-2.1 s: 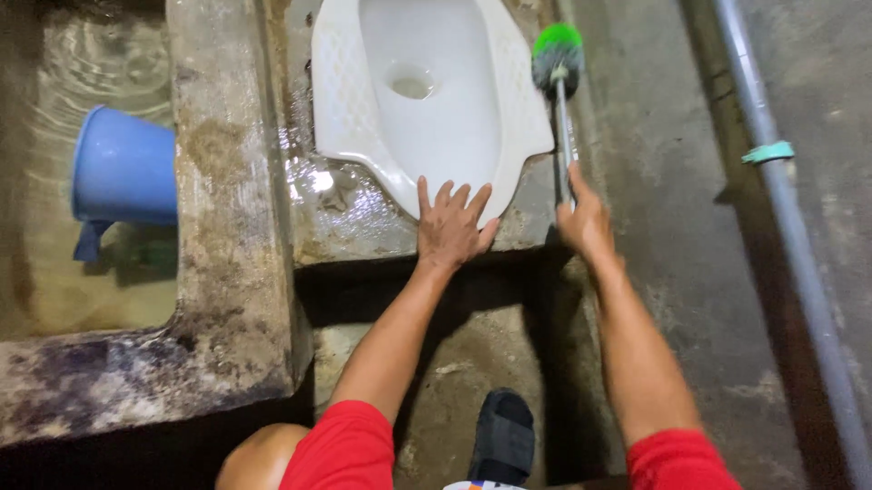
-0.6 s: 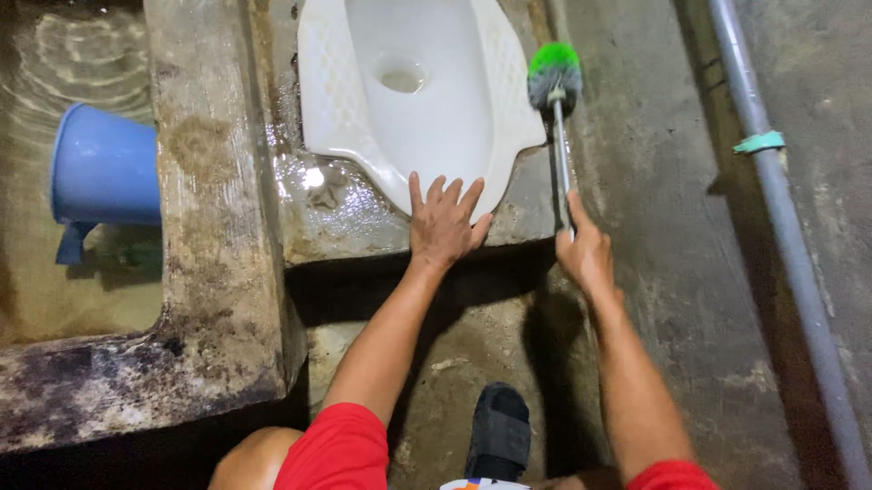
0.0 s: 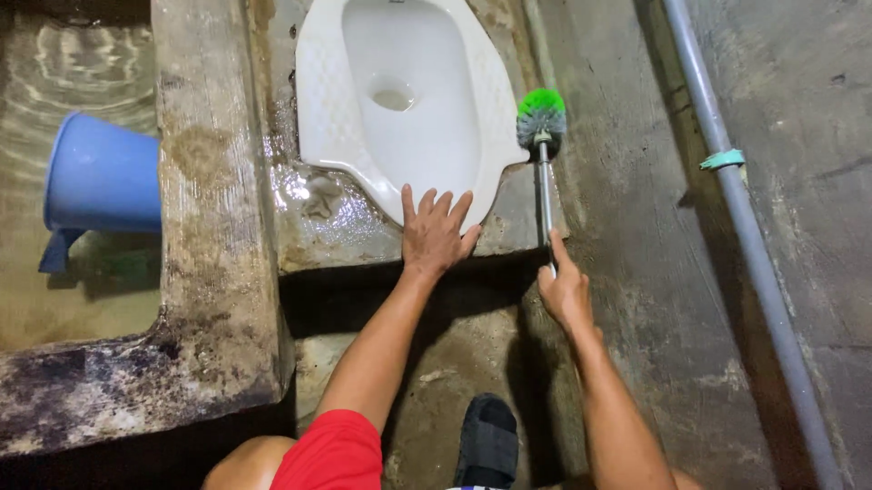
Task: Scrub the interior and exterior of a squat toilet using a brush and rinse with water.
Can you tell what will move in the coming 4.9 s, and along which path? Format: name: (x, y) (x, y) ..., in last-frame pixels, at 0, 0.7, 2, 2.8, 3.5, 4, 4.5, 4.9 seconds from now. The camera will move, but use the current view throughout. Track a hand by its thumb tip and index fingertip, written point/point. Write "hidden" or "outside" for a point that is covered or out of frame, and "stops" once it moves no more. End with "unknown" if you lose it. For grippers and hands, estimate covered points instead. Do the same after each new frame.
toilet brush with green and grey bristles: (544, 163) (542, 147) (532, 131) (279, 93) (266, 137) stops
blue plastic water dipper: (102, 177) (102, 177) (102, 177) (102, 177) (141, 170) outside outside outside
left hand: (478, 229)/(468, 193) (475, 225)/(467, 189) (443, 224)/(432, 193) (73, 204)/(27, 171) (110, 178)/(112, 182) outside outside (86, 246)/(33, 203)
right hand: (548, 271)/(556, 228) (545, 258)/(551, 216) (515, 248)/(534, 215) (326, 226)/(327, 178) (328, 215)/(330, 174) (184, 174)/(192, 105) (90, 146)/(92, 85) (96, 58)/(87, 34)

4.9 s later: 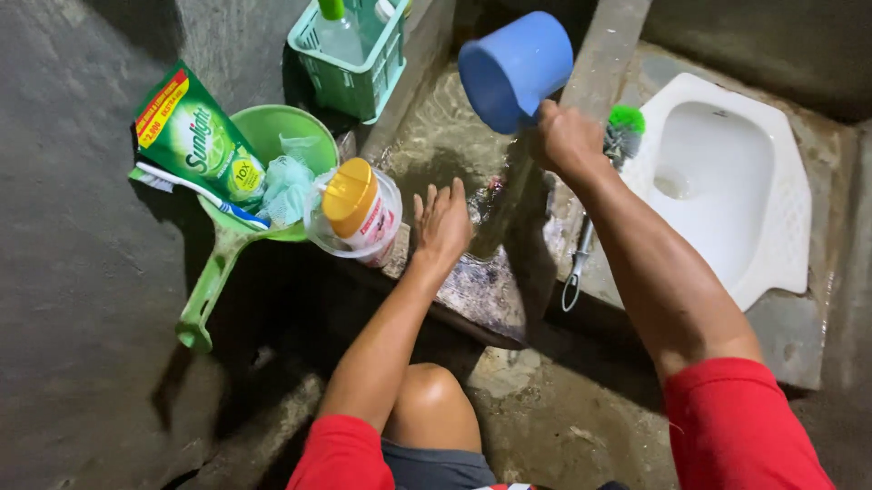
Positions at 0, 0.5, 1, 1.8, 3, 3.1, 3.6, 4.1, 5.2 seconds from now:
blue plastic water dipper: (515, 72) (478, 118) (463, 102) (709, 229) (679, 197) (686, 176) (657, 216) (712, 183) (682, 229)
left hand: (458, 210)/(455, 177) (456, 200)/(461, 181) (468, 187)/(453, 174) (574, 222)/(563, 182) (535, 219)/(543, 178) (534, 219)/(542, 178) (529, 218)/(537, 178) (529, 218)/(537, 180) (637, 240)/(632, 244)
right hand: (541, 126)/(542, 113) (491, 150)/(493, 143) (492, 128)/(491, 140) (714, 300)/(703, 305) (691, 221)/(693, 235) (696, 193)/(699, 204) (686, 228)/(680, 232) (720, 215)/(707, 216) (695, 319)/(682, 296)

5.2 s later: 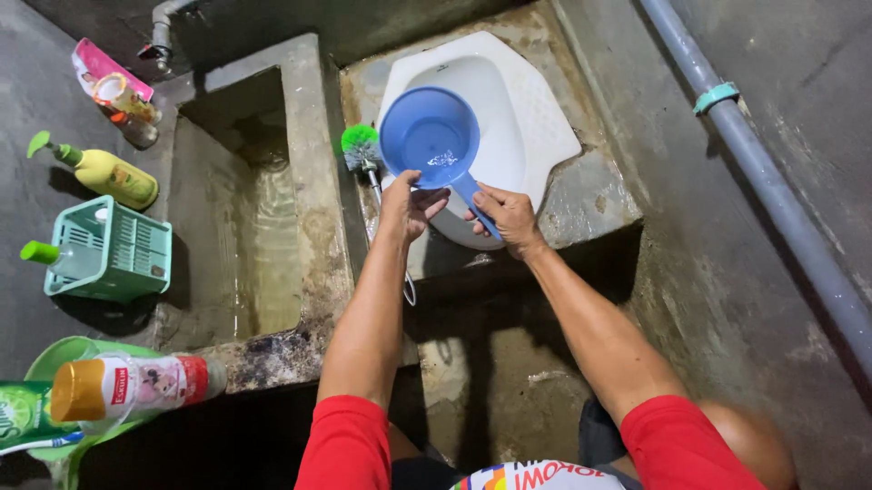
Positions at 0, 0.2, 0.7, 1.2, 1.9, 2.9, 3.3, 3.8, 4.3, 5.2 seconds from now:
blue plastic water dipper: (429, 139) (432, 140) (445, 113) (489, 96) (436, 124) (418, 131) (334, 123) (205, 201) (240, 248) (240, 248)
left hand: (418, 172)/(425, 176) (431, 181)/(429, 183) (456, 153)/(457, 149) (482, 131)/(476, 127) (457, 179)/(453, 174) (397, 180)/(391, 162) (318, 180)/(321, 170) (210, 265)/(233, 252) (289, 225)/(282, 210) (360, 225)/(325, 206)
right hand: (477, 195)/(468, 184) (492, 182)/(496, 168) (478, 174)/(466, 169) (503, 166)/(500, 162) (458, 147)/(464, 145) (460, 176)/(471, 147) (378, 193)/(384, 177) (245, 237)/(251, 238) (361, 209)/(363, 195) (433, 256)/(426, 222)

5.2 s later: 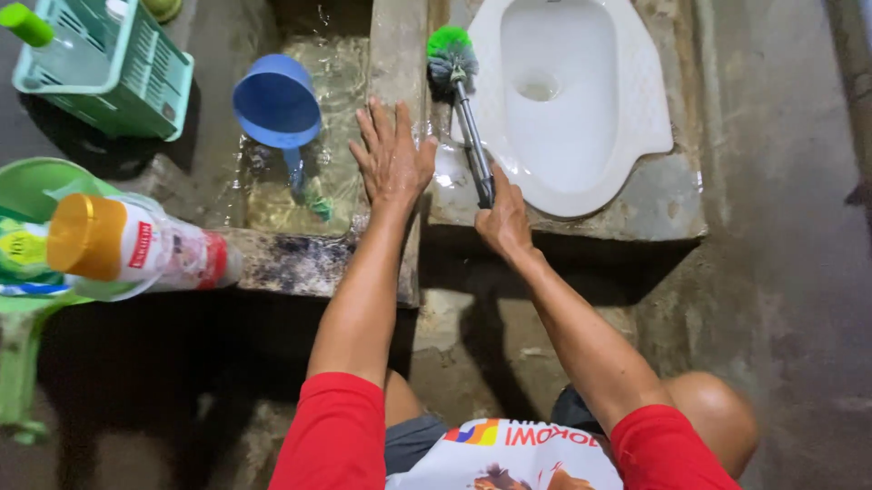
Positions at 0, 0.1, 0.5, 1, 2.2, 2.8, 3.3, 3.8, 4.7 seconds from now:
toilet brush with green and grey bristles: (465, 109) (467, 105) (461, 116) (470, 111) (467, 79) (464, 123) (469, 95) (465, 59) (467, 65)
right hand: (487, 209)/(496, 170) (495, 203)/(499, 162) (495, 212)/(494, 176) (512, 211)/(507, 171) (494, 171)/(493, 134) (503, 217)/(500, 177) (505, 192)/(500, 152) (496, 152)/(491, 120) (496, 150)/(494, 113)

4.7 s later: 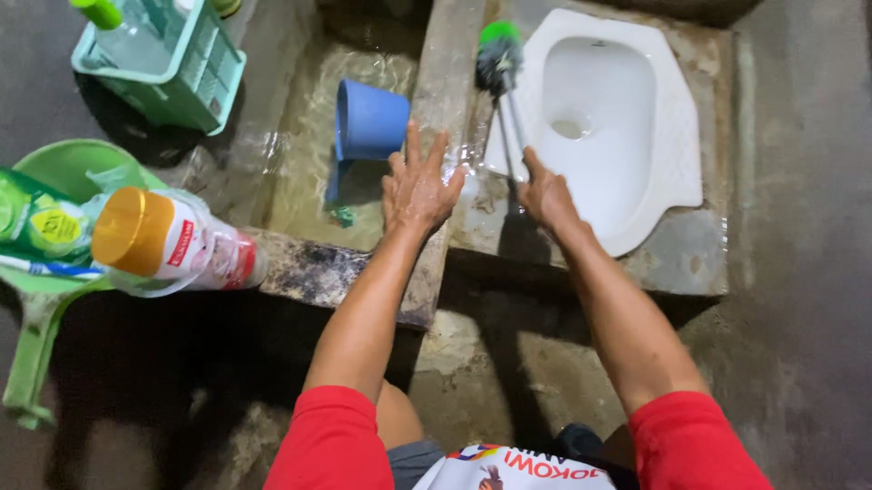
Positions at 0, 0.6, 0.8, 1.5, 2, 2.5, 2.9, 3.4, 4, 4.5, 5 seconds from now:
toilet brush with green and grey bristles: (508, 98) (506, 102) (516, 98) (509, 85) (502, 120) (501, 86) (499, 103) (502, 104) (493, 59) (498, 126) (494, 112)
left hand: (462, 173)/(443, 132) (461, 174)/(442, 134) (469, 175)/(451, 132) (461, 174)/(442, 133) (460, 171)/(439, 131) (459, 171)/(440, 129) (454, 168)/(434, 128) (461, 169)/(441, 128) (443, 168)/(424, 124) (452, 173)/(433, 130) (449, 169)/(427, 126)
right hand: (527, 183)/(529, 147) (526, 195)/(529, 160) (532, 186)/(537, 147) (526, 175)/(528, 139) (529, 218)/(530, 182) (523, 184)/(524, 145) (521, 197)/(522, 159) (520, 201)/(523, 163) (508, 152)/(507, 114) (515, 228)/(521, 186) (521, 212)/(521, 171)

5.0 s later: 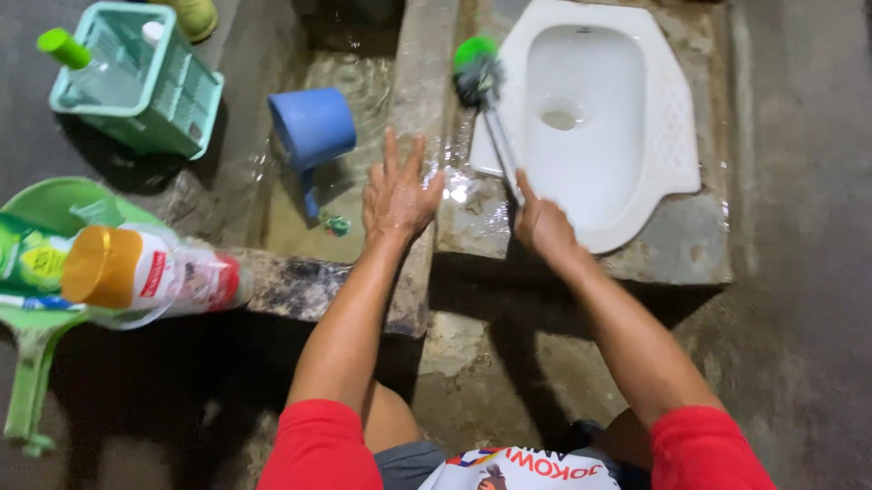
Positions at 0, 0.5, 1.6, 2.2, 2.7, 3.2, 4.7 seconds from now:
toilet brush with green and grey bristles: (490, 112) (509, 62) (516, 46) (540, 39) (495, 75) (486, 43) (490, 150)
left hand: (444, 177)/(420, 135) (439, 176)/(416, 134) (432, 172)/(411, 131) (423, 168)/(401, 126) (426, 170)/(403, 128) (431, 169)/(409, 125) (447, 174)/(425, 132)
right hand: (525, 211)/(523, 170) (529, 141)/(530, 113) (530, 121)/(531, 94) (540, 105)/(541, 76) (520, 163)/(523, 128) (502, 118)/(504, 87) (522, 241)/(525, 205)

